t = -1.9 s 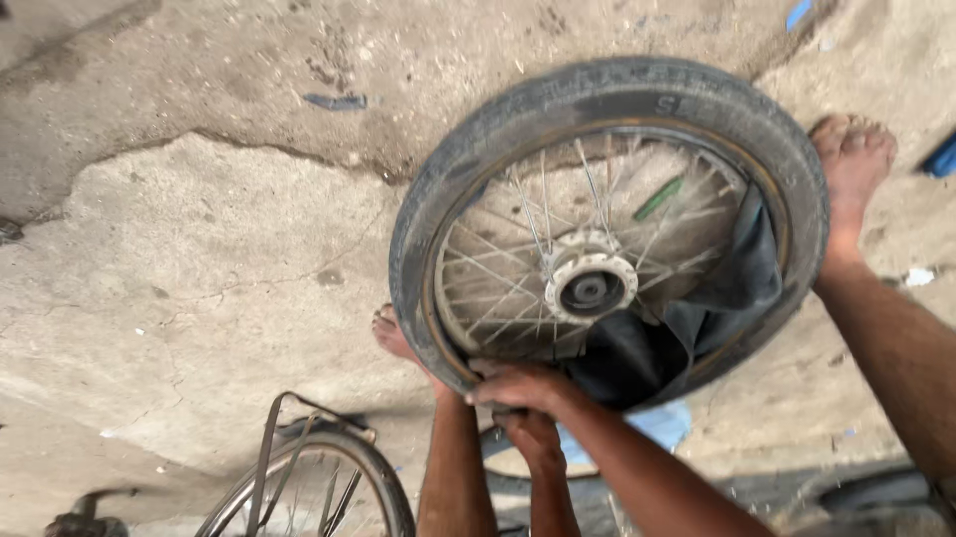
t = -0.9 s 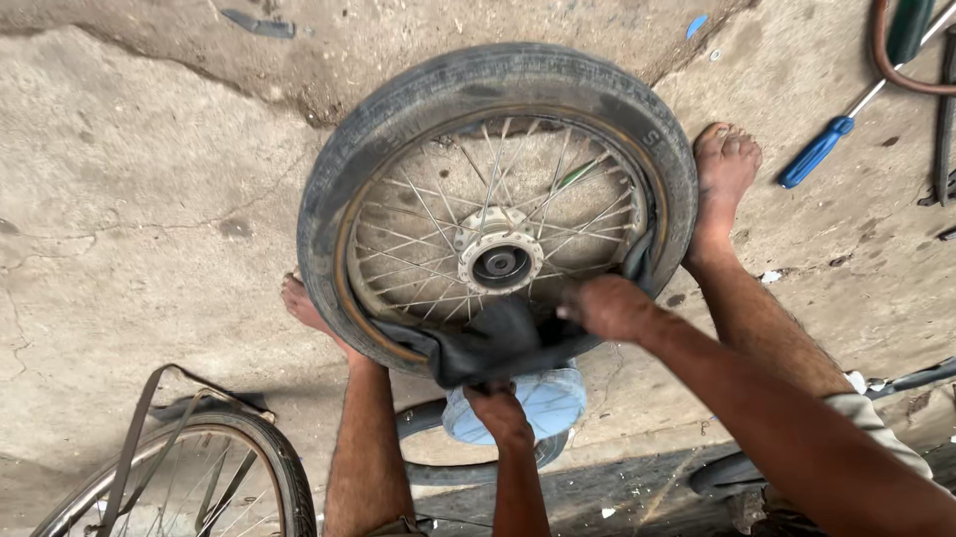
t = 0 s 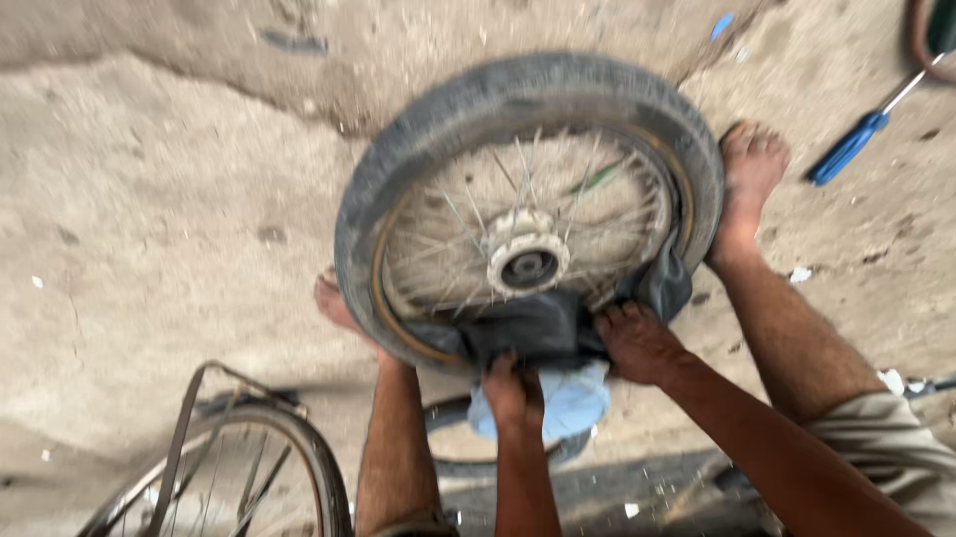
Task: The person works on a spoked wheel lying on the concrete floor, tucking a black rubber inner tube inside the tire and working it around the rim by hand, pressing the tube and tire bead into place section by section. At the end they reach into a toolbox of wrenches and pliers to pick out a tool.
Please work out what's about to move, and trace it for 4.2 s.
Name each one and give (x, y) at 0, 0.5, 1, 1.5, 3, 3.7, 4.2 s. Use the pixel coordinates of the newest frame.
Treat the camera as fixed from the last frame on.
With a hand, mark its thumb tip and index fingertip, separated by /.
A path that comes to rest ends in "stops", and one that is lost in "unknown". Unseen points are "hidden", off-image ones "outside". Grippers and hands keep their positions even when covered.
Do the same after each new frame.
black rubber inner tube: (560, 328) (612, 336) (640, 313) (648, 298) (631, 320) (627, 322) (613, 325)
left hand: (511, 347)/(496, 330) (491, 365)/(485, 354) (476, 355)/(492, 340) (413, 285)/(397, 283) (477, 369)/(448, 374) (469, 378)/(438, 387) (461, 361)/(431, 373)
right hand: (605, 370)/(599, 317) (534, 373)/(534, 352) (560, 385)/(558, 369) (559, 357)/(559, 328) (511, 369)/(505, 362) (496, 382)/(466, 357) (444, 354)/(443, 337)

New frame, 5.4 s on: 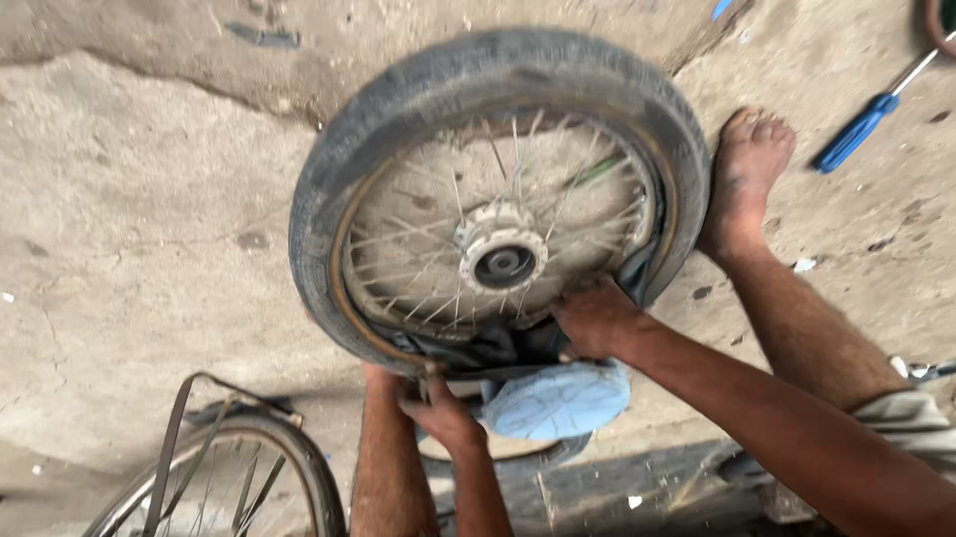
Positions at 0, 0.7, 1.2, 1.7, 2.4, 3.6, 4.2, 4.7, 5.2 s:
spoked wheel with worn tire: (502, 212) (499, 212) (504, 213) (505, 218) (516, 210) (522, 235) (509, 227) (526, 220) (524, 226)
black rubber inner tube: (523, 346) (503, 341) (501, 359) (506, 365) (598, 326) (580, 364) (576, 352) (576, 345) (550, 354)
left hand: (433, 365)/(413, 368) (497, 373)/(490, 351) (458, 357)/(462, 334) (448, 364)/(461, 340) (466, 341)/(437, 350) (472, 380)/(469, 382) (465, 367)/(443, 369) (447, 358)/(428, 366) (408, 359)/(408, 346)
right hand: (561, 366)/(554, 321) (535, 374)/(523, 313) (541, 403)/(562, 369) (546, 405)/(560, 377) (497, 335)/(500, 332) (497, 382)/(499, 378) (482, 375)/(478, 360) (427, 372)/(402, 337) (415, 364)/(411, 329)

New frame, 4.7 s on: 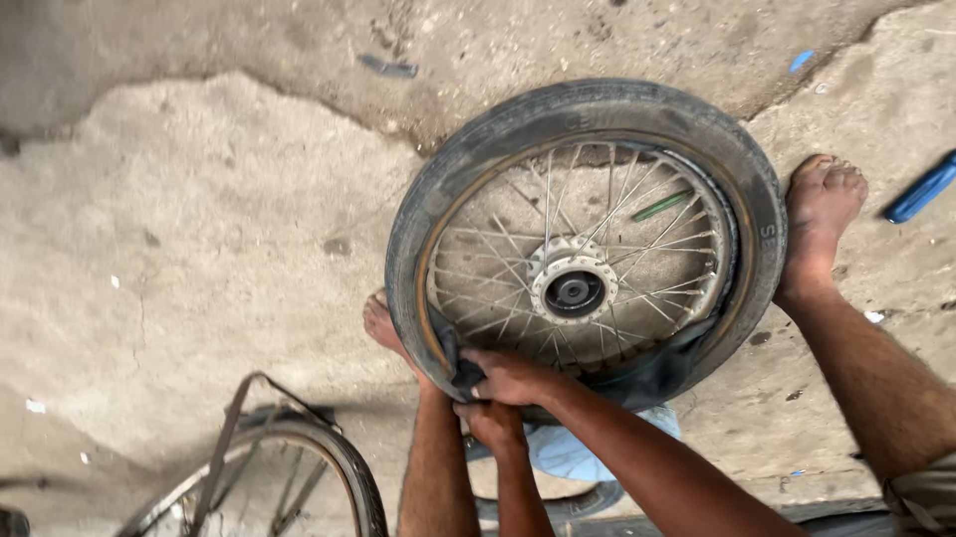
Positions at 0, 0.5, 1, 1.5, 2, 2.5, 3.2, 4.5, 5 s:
spoked wheel with worn tire: (583, 254) (582, 258) (573, 261) (568, 265) (564, 246) (550, 252) (539, 263) (535, 257) (533, 256)
black rubber inner tube: (627, 382) (602, 388) (584, 384) (584, 385) (570, 370) (512, 360) (503, 372) stops
left hand: (494, 384)/(473, 391) (458, 380)/(457, 368) (429, 323)/(372, 309) (420, 340)/(362, 320) (447, 365)/(419, 359) (542, 416)/(520, 380) (564, 431)/(531, 356) (580, 437)/(570, 380) (584, 433)/(573, 396)
right hand: (477, 393)/(454, 357) (468, 384)/(466, 349) (444, 394)/(440, 354) (433, 384)/(422, 368) (502, 370)/(506, 346) (560, 395)/(560, 351) (579, 385)/(579, 371) (635, 415)/(619, 383) (622, 402)/(616, 393)

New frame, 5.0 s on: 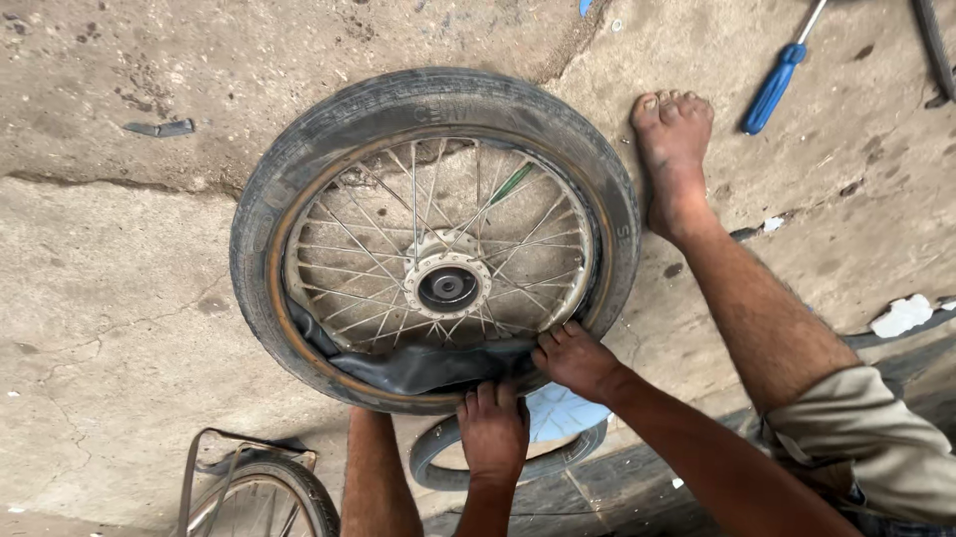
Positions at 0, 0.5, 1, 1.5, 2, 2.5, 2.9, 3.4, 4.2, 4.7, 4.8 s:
spoked wheel with worn tire: (438, 246) (442, 241) (437, 242) (442, 244) (440, 250) (449, 243) (464, 240) (461, 252) (467, 241) stops
black rubber inner tube: (433, 367) (427, 366) (410, 380) (405, 376) (409, 371) (409, 367) (390, 356) (375, 362) (358, 352) (340, 354) (334, 355)
left hand: (524, 404)/(506, 373) (508, 395)/(503, 349) (494, 388)/(493, 369) (503, 389)/(500, 363) (506, 382)/(503, 351) (462, 413)/(455, 383) (446, 402)/(434, 375) (436, 394)/(429, 383) (425, 404)/(432, 366) (405, 401)/(413, 372) (404, 400)/(407, 374)
right hand: (558, 364)/(551, 356) (559, 366)/(558, 358) (538, 380)/(520, 358) (540, 378)/(531, 365) (537, 365)/(523, 338) (504, 374)/(505, 367) (479, 376)/(474, 347) (468, 369)/(465, 355) (457, 413)/(458, 387) (451, 415)/(449, 387) (449, 416)/(446, 389)

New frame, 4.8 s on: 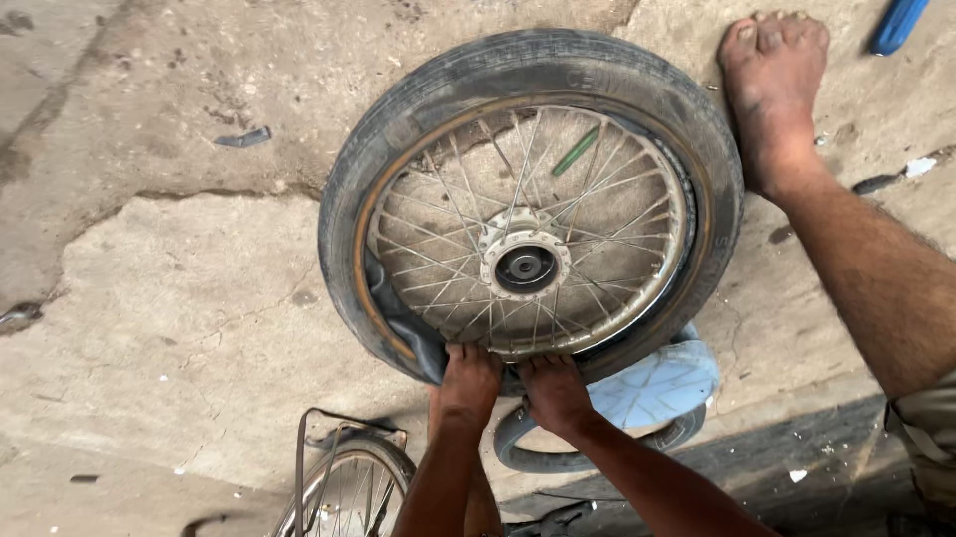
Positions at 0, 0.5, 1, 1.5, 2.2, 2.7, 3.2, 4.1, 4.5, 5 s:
black rubber inner tube: (415, 340) (436, 341) (408, 316) (397, 308) (384, 241) (373, 276) (370, 268) (416, 306) (397, 237) (399, 238)
left hand: (484, 383)/(485, 357) (415, 365)/(352, 357) (413, 348)/(355, 342) (403, 346)/(345, 336) (384, 282)/(315, 273) (389, 305)/(327, 286) (389, 292)/(321, 274) (389, 280)/(321, 262) (392, 300)/(308, 277) (400, 318)/(329, 299)
right hand: (530, 399)/(525, 372) (511, 391)/(519, 364) (437, 337)/(449, 326) (421, 390)/(417, 365) (407, 236)/(401, 197) (381, 229)/(360, 209) (395, 240)/(382, 200) (418, 334)/(398, 319) (429, 355)/(415, 329) (442, 362)/(422, 347)

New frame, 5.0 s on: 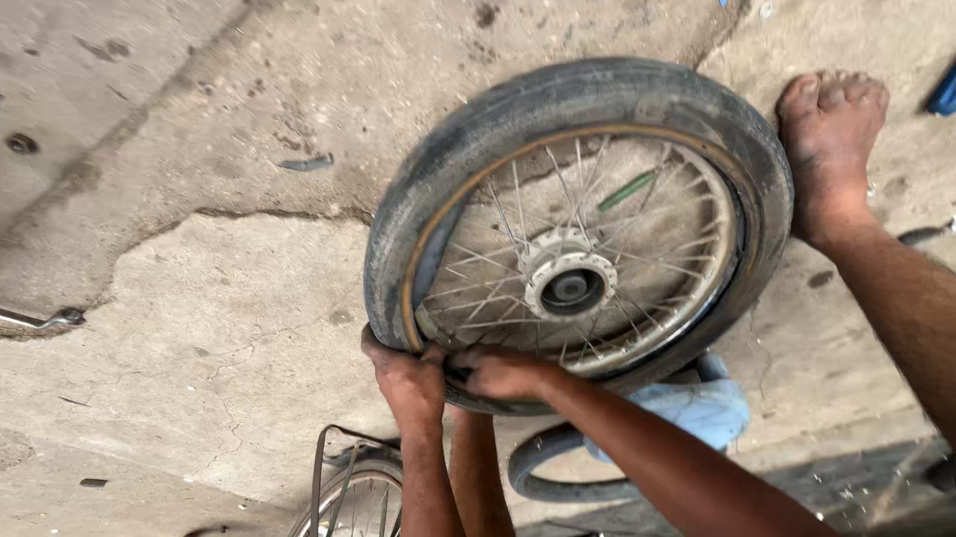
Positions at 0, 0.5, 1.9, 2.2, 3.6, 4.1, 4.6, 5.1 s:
spoked wheel with worn tire: (577, 242) (578, 245) (584, 245) (587, 246) (586, 232) (567, 227) (570, 229) (577, 220)
black rubber inner tube: (433, 261) (435, 257) (486, 201) (475, 219) hidden hidden hidden hidden
left hand: (436, 342)/(366, 320) (429, 325)/(359, 316) (431, 276)/(357, 239) (432, 279)/(373, 223) (420, 281)/(358, 243) (424, 281)/(366, 263) (436, 270)/(356, 254) (434, 268)/(372, 250)
right hand: (471, 388)/(450, 370) (463, 385)/(443, 365) (471, 209)/(474, 204) (489, 195)/(494, 195) (643, 128)/(654, 102) (778, 90)/(784, 91) (797, 198)/(835, 169) (823, 176)/(819, 167)

